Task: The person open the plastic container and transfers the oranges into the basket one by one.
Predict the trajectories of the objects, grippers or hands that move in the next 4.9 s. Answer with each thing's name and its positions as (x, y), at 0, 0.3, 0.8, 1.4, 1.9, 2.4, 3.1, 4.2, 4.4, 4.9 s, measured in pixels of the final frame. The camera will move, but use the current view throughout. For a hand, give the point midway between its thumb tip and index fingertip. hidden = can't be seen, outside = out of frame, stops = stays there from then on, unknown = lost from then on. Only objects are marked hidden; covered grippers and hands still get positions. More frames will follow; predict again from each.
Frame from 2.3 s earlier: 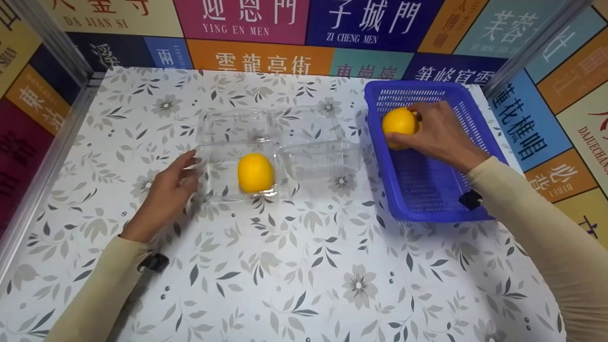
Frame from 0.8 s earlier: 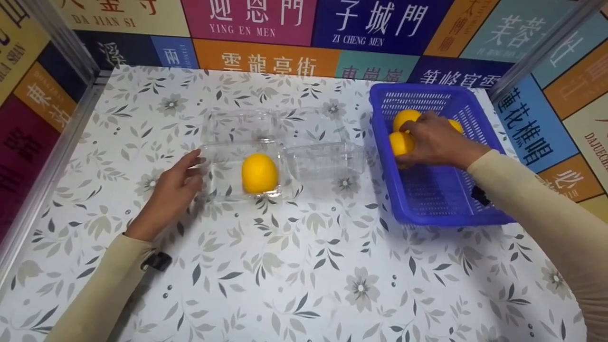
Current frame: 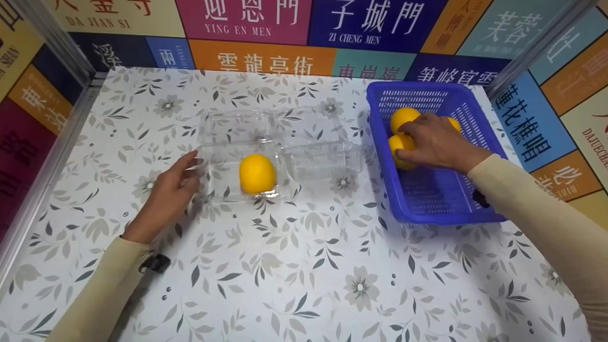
right hand: (402, 138) (406, 129) (406, 114) (391, 114) (372, 121) (355, 122) (332, 129) (318, 133) (316, 134) (306, 136)

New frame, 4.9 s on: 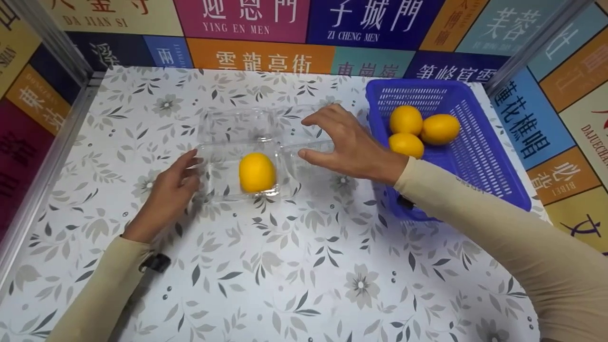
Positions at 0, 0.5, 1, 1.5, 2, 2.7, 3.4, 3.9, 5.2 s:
clear plastic clamshell container: (316, 143) (316, 143) (316, 143) (316, 143) (316, 143) (316, 143) (325, 138) (325, 137) (326, 132)
right hand: (305, 135) (299, 140) (294, 144) (287, 152) (281, 156) (267, 161) (261, 171) (261, 171) (252, 164)

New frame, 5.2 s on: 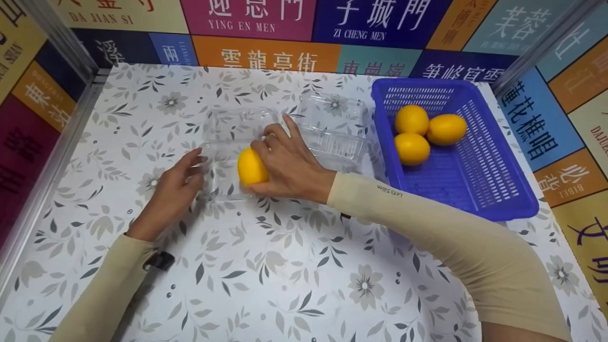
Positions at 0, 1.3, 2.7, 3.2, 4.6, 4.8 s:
orange: (254, 167) (272, 158) (331, 132) (367, 118) (445, 125) (448, 129)
right hand: (257, 163) (276, 157) (332, 128) (370, 116) (448, 121) (451, 125)

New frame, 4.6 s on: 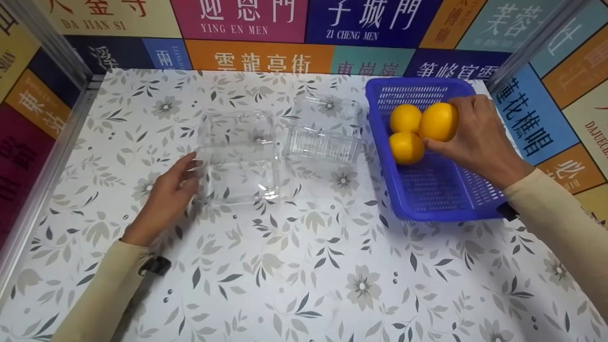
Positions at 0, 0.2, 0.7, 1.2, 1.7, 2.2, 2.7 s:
orange: (439, 123) (442, 127) (447, 135) (446, 138) (440, 144) (439, 152) (438, 153)
right hand: (442, 120) (445, 123) (452, 130) (451, 134) (445, 140) (444, 146) (443, 148)

